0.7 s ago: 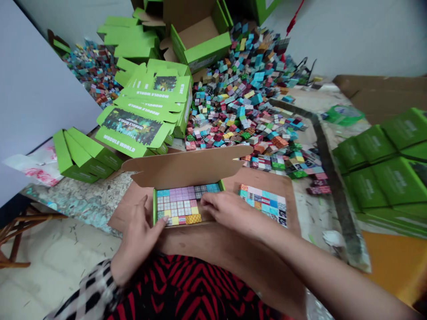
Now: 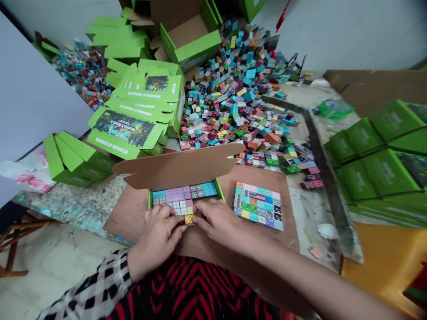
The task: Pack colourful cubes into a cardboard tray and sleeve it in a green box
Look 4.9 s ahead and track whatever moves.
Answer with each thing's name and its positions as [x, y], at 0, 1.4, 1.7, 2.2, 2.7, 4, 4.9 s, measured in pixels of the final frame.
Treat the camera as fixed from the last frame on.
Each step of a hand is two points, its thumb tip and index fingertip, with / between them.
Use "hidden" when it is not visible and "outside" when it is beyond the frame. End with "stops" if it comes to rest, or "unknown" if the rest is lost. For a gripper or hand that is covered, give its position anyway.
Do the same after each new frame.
red and white cube cluster: hidden [250, 134] [257, 138] [232, 166] [193, 220] [209, 252] [212, 244]
left hand: [182, 225]/[187, 222] [187, 229]/[194, 217] [192, 220]/[202, 212] [197, 188]/[206, 188] [202, 221]/[202, 210] [206, 253]/[202, 255] [207, 248]/[211, 242]
right hand: [195, 217]/[196, 216] [248, 140]/[251, 135] [253, 141]/[257, 137] [240, 174]/[226, 160] [206, 228]/[189, 217] [221, 254]/[220, 258] [247, 220]/[250, 223]

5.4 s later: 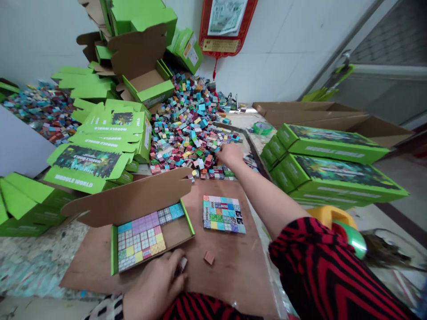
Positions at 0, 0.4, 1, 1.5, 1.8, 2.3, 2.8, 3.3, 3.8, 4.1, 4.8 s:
red and white cube cluster: [182, 264] [179, 273] [178, 270] [175, 269] [175, 271] [176, 270] [177, 273] [179, 276] [180, 276] [181, 275] [183, 278]
orange cube: [209, 257] [209, 257] [209, 257] [209, 257] [209, 257] [209, 257] [209, 257] [209, 257] [209, 257] [209, 257] [191, 260]
blue and orange cube bunch: hidden hidden [228, 142] [196, 278] [185, 261] [183, 261] [182, 261] [183, 264] stops
left hand: [181, 278]/[187, 264] [176, 289]/[185, 255] [179, 290]/[181, 254] [180, 285]/[178, 255] [179, 292]/[179, 253] [180, 287]/[178, 250] [179, 289]/[181, 251] [178, 287]/[180, 252] [183, 278]/[182, 255] [184, 277]/[182, 254] [183, 286]/[182, 252]
right hand: [219, 153]/[222, 150] [217, 153]/[221, 150] [225, 148]/[228, 144] [188, 270]/[194, 256] [191, 275]/[187, 251] [193, 282]/[192, 283] [198, 289]/[204, 297] [193, 286]/[199, 293] [195, 293]/[198, 298] [214, 284]/[213, 289] [195, 274]/[184, 264]

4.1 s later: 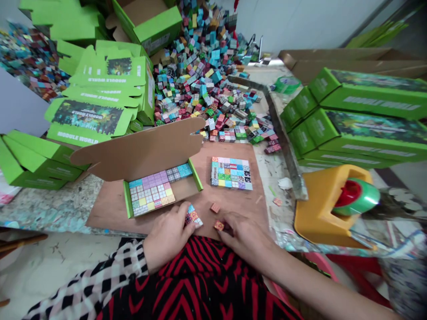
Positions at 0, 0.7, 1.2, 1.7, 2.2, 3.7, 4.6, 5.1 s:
orange cube: [215, 208] [200, 209] [197, 205] [199, 205] [198, 204] hidden hidden hidden
white, tan and black cube strip: hidden hidden hidden [251, 127] [243, 153] [228, 214] stops
left hand: [194, 221]/[191, 205] [192, 228]/[191, 204] [192, 222]/[190, 201] [194, 226]/[191, 202] [194, 225]/[190, 202] [216, 207]/[216, 208] [221, 211]/[218, 211] [222, 210]/[220, 212]
right hand: [221, 226]/[219, 230] [204, 219]/[193, 212] [236, 201]/[231, 200] [250, 126]/[253, 125] [244, 151]/[249, 148] [229, 210]/[226, 204] [237, 209]/[231, 205] [227, 221]/[224, 210]

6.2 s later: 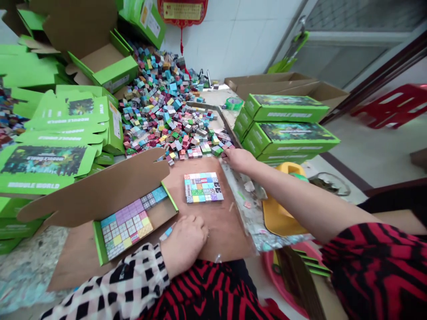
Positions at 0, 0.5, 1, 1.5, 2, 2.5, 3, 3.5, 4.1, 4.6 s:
orange cube: hidden hidden [175, 229] [175, 229] [175, 227] [178, 229] [182, 230] [183, 229] [186, 231] [176, 225]
blue and orange cube bunch: [166, 234] [169, 235] [171, 237] [171, 237] [173, 237] [175, 239] [178, 238] [178, 237] [180, 238] [170, 232]
white, tan and black cube strip: hidden [197, 229] [197, 229] [197, 229] [197, 229] [196, 232] [195, 234] [192, 238] [192, 241] [181, 237]
purple patterned cube: [225, 154] [234, 203] [214, 235] [202, 239] [189, 242] [185, 245] [187, 245] [189, 247] [191, 249] [181, 244]
left hand: [202, 233]/[202, 235] [186, 241]/[197, 233] [162, 257]/[168, 242] [165, 256]/[170, 240] [171, 258]/[173, 230] [170, 259]/[176, 228] [172, 259]/[183, 225] [173, 260]/[180, 226] [173, 263]/[179, 229] [163, 255]/[172, 222]
right hand: [225, 157]/[226, 156] [234, 208]/[229, 204] [217, 239]/[213, 237] [220, 243]/[214, 240] [191, 246]/[190, 244] [197, 241]/[185, 234] [207, 238]/[183, 222] [199, 253]/[181, 225] [206, 251]/[186, 233] [191, 243]/[172, 227]

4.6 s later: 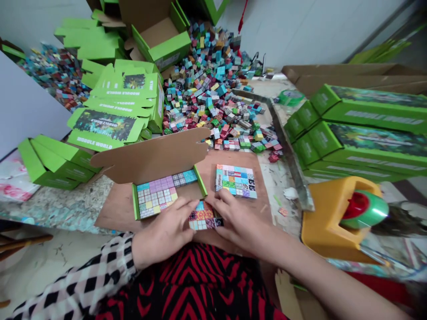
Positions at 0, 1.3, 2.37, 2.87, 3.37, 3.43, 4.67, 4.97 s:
red and white cube cluster: [197, 220] [185, 190] [179, 193] hidden hidden hidden hidden hidden
blue and orange cube bunch: [200, 211] [186, 185] hidden hidden hidden hidden hidden hidden
left hand: [191, 227]/[204, 202] [182, 201]/[187, 181] [173, 197]/[175, 180] [173, 198]/[177, 185] [172, 199]/[177, 184] [172, 199]/[177, 184] [176, 199]/[177, 184] [177, 199]/[177, 182]
right hand: [219, 226]/[203, 207] [201, 197]/[191, 185] [185, 200]/[176, 190] [189, 200]/[177, 195] [189, 200]/[178, 199] stops

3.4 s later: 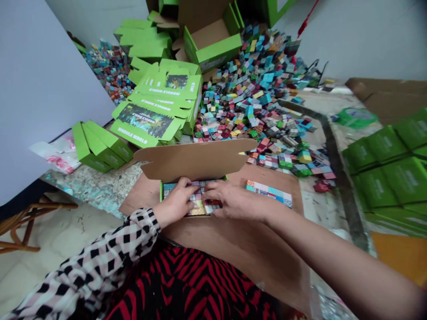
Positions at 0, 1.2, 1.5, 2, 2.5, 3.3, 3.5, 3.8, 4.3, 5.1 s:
left hand: [194, 204]/[201, 190] [198, 205]/[202, 190] [199, 206]/[202, 188] [198, 206]/[201, 191] [198, 206]/[199, 192] [205, 200]/[208, 188] [211, 208]/[219, 192] [211, 208]/[221, 195] [208, 194]/[217, 190] [205, 197]/[216, 187]
right hand: [215, 211]/[203, 206] [215, 212]/[203, 206] [215, 212]/[204, 207] [215, 212]/[204, 208] [215, 214]/[202, 208] [237, 198]/[230, 197] [229, 200]/[222, 199] [229, 201]/[221, 199] [224, 194]/[222, 196] [226, 201]/[221, 195]

